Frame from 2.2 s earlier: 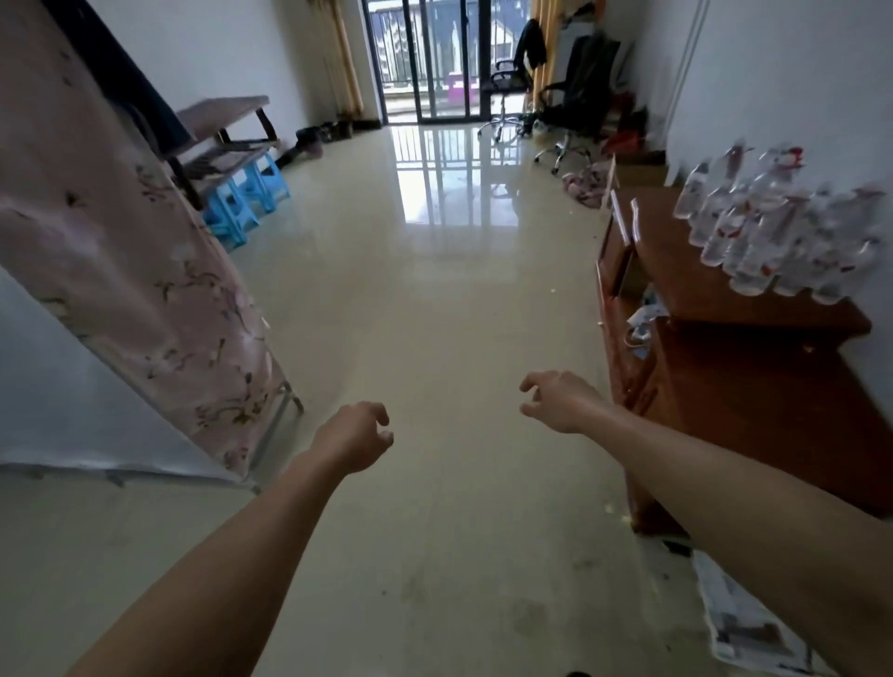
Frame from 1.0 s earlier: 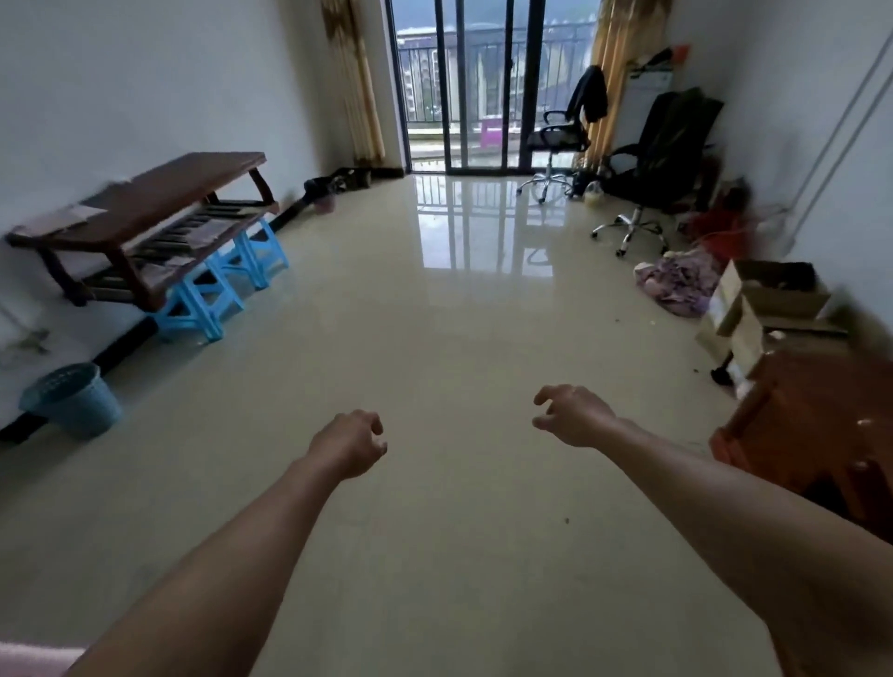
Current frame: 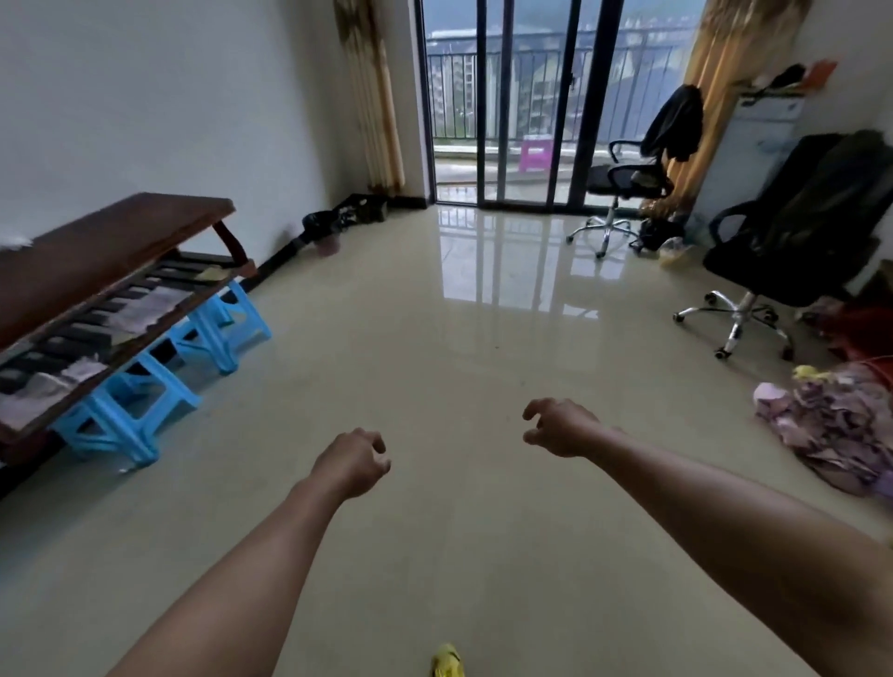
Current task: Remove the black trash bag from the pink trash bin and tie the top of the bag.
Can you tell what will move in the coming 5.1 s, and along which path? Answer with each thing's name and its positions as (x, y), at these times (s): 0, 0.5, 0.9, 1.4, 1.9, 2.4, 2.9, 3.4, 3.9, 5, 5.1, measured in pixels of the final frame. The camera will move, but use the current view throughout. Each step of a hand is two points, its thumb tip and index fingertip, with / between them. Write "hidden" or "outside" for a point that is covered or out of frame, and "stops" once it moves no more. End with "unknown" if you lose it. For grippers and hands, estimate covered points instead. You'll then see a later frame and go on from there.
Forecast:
left hand: (390, 464)/(383, 456) (400, 259)/(399, 261) (393, 189)/(391, 193) (370, 151)/(369, 154) (374, 138)/(373, 142) (349, 138)/(348, 142) (331, 139)/(331, 141) (323, 180)/(324, 182) (304, 216)/(307, 224) stops
right hand: (524, 439)/(525, 422) (478, 269)/(483, 265) (453, 195)/(457, 195) (417, 155)/(421, 156) (413, 143)/(417, 145) (383, 134)/(384, 137) (360, 137)/(361, 140) (344, 177)/(344, 180) (331, 203)/(334, 206) stops

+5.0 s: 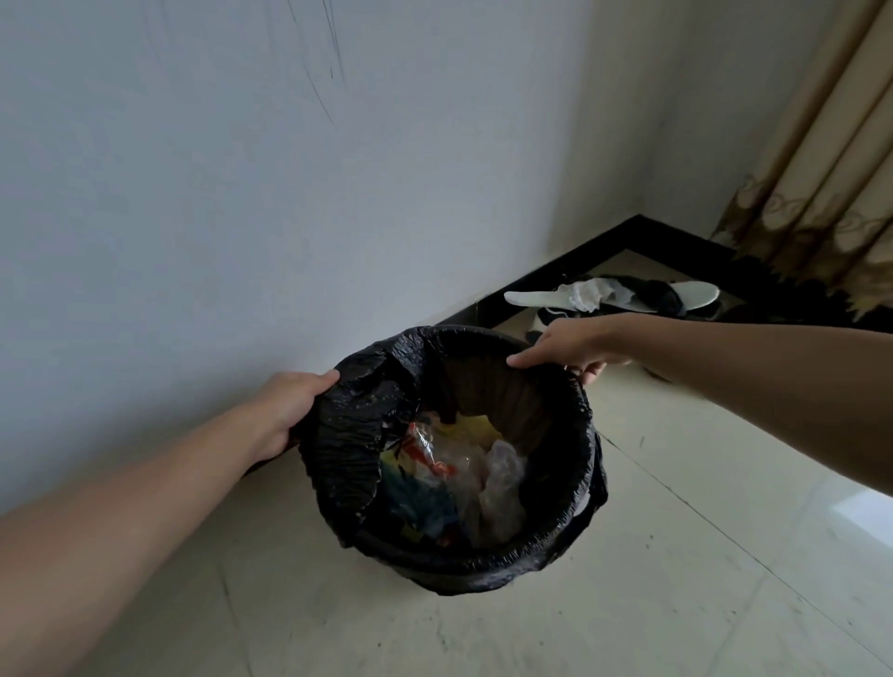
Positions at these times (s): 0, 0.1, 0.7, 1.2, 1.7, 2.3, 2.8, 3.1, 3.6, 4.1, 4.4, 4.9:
black trash bag: (449, 458) (451, 459) (448, 418) (455, 418) (458, 379) (447, 381) (438, 389) (435, 383) (431, 366) (426, 375) (426, 377) (426, 369)
left hand: (342, 378)/(344, 396) (334, 373)/(336, 389) (291, 316)/(285, 320) (335, 311)/(333, 303) (504, 513)/(455, 471) (481, 438)/(460, 450) (424, 397)/(402, 408) (447, 494)/(417, 427) (303, 327)/(324, 328) (342, 326)/(338, 341) (316, 342)/(328, 340) (326, 360)/(327, 361)
right hand: (506, 356)/(537, 376) (519, 341)/(542, 368) (557, 309)/(544, 301) (596, 376)/(600, 373) (524, 306)/(522, 311) (541, 266)/(542, 272) (515, 372)/(457, 328) (497, 343)/(474, 327) (560, 226)/(572, 260) (484, 266)/(507, 287) (490, 279)/(501, 284) (482, 259)/(466, 260)

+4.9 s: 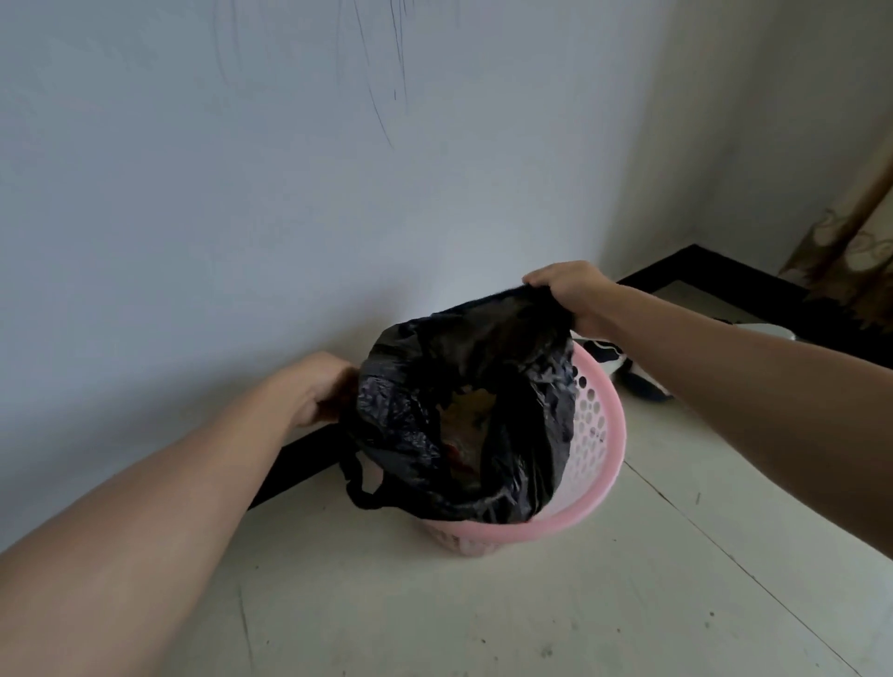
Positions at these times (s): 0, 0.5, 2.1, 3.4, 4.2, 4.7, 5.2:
black trash bag: (467, 405) (455, 399) (871, 147) (862, 624) (797, 535) outside (848, 631)
left hand: (363, 390)/(365, 392) (309, 292)/(312, 300) outside (775, 555)/(701, 492) (840, 353)/(793, 370) (795, 416)/(815, 418) (872, 436)/outside
right hand: (534, 291)/(516, 290) (484, 314)/(488, 326) outside outside outside outside outside

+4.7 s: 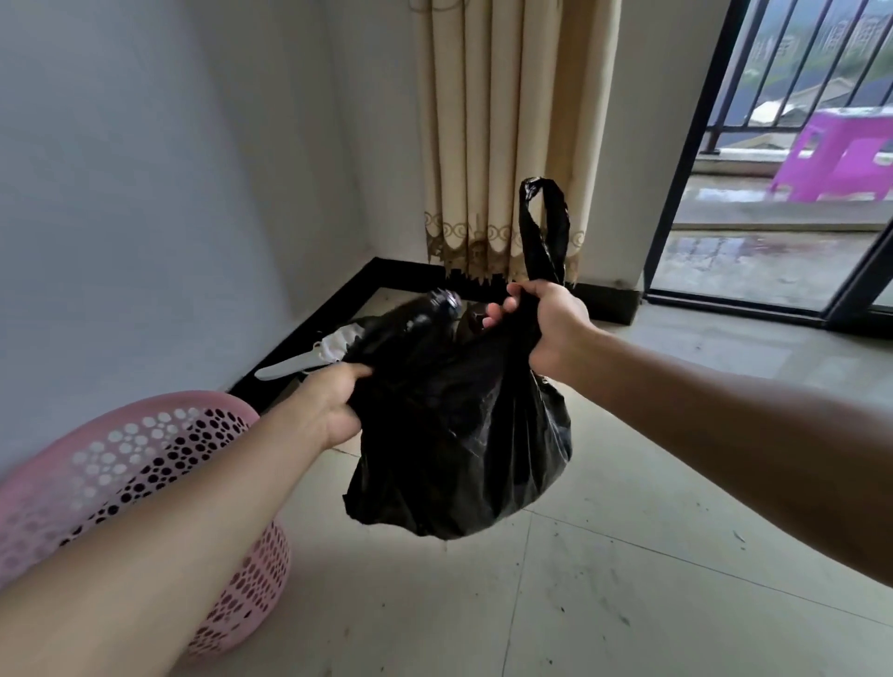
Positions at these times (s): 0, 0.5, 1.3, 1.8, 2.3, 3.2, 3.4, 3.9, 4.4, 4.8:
black trash bag: (458, 426) (453, 502) (472, 484) (431, 443) (443, 458) (458, 533) (474, 534) (459, 531) (457, 525) (458, 523)
left hand: (378, 376)/(394, 371) (407, 370)/(428, 377) (450, 431)/(438, 425) (364, 349)/(374, 338) (383, 366)/(397, 370) (433, 416)/(421, 418) (457, 447)/(450, 434) (435, 458)/(447, 459) (453, 435)/(461, 444) (440, 421)/(439, 433)
right hand: (522, 289)/(509, 294) (512, 408)/(515, 416) (536, 340)/(525, 343) (493, 312)/(468, 360) (464, 336)/(451, 345) (461, 405)/(465, 414) (467, 349)/(467, 386) (469, 349)/(473, 374) (449, 396)/(476, 416) (473, 361)/(467, 398)

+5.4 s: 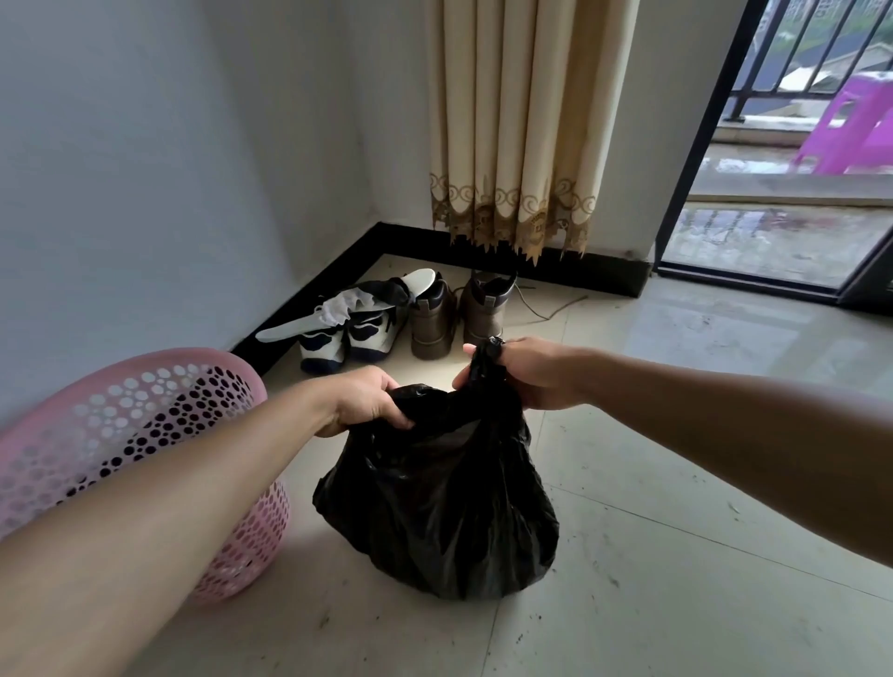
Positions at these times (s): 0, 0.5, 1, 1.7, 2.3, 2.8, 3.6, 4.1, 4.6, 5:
black trash bag: (444, 491) (451, 489) (424, 445) (454, 455) (425, 446) (488, 440) (491, 548) (455, 448) (455, 448) (426, 447)
left hand: (410, 430)/(411, 424) (424, 370)/(432, 377) (314, 352)/(320, 333) (427, 367)/(385, 397) (445, 373)/(436, 387) (445, 383)/(440, 401) (443, 352)/(428, 344) (373, 305)/(394, 334) (435, 402)/(437, 404) (410, 380)/(410, 383)
right hand: (467, 349)/(454, 390) (500, 348)/(478, 359) (584, 350)/(584, 373) (621, 310)/(603, 318) (543, 389)/(530, 394) (493, 299)/(483, 310) (440, 397)/(478, 420) (476, 363)/(470, 379) (467, 318)/(459, 354) (472, 368)/(471, 362)

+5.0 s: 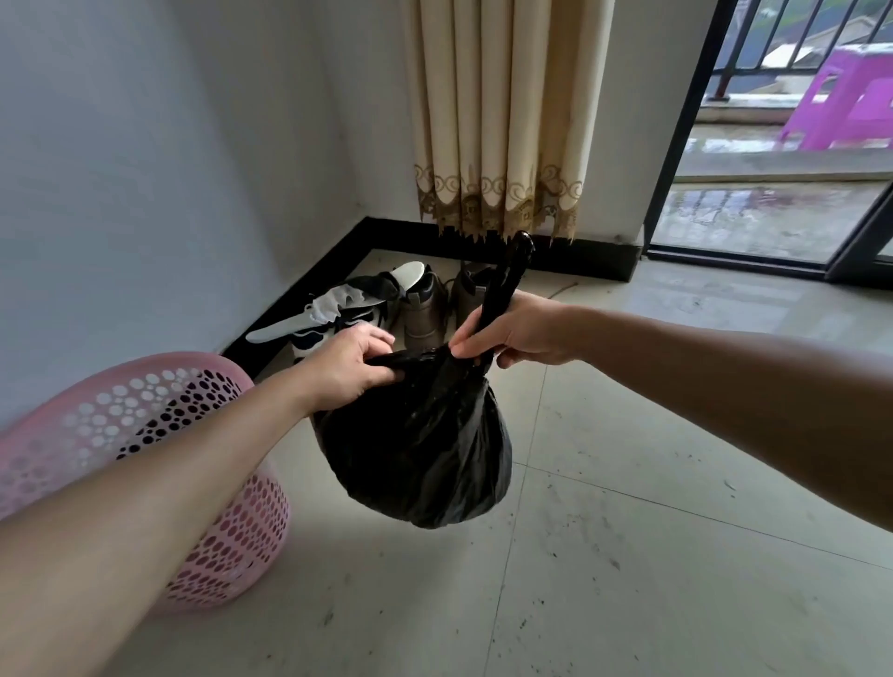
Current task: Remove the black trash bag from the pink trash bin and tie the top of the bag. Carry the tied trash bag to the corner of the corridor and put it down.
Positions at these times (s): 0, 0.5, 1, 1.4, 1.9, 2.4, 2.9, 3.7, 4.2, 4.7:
black trash bag: (419, 440) (442, 445) (423, 478) (439, 495) (459, 492) (450, 484) (448, 475) (599, 195) hidden hidden
left hand: (399, 374)/(399, 377) (441, 392)/(436, 401) (406, 385)/(415, 386) (459, 432)/(464, 426) (445, 407)/(443, 410) (415, 396)/(410, 404) (377, 382)/(377, 374) (299, 222)/(280, 256) unknown
right hand: (461, 358)/(459, 352) (495, 349)/(495, 343) (474, 370)/(478, 379) (501, 369)/(498, 375) (528, 353)/(530, 356) (532, 338)/(538, 344) (521, 312)/(527, 319) (627, 191)/(699, 132) unknown

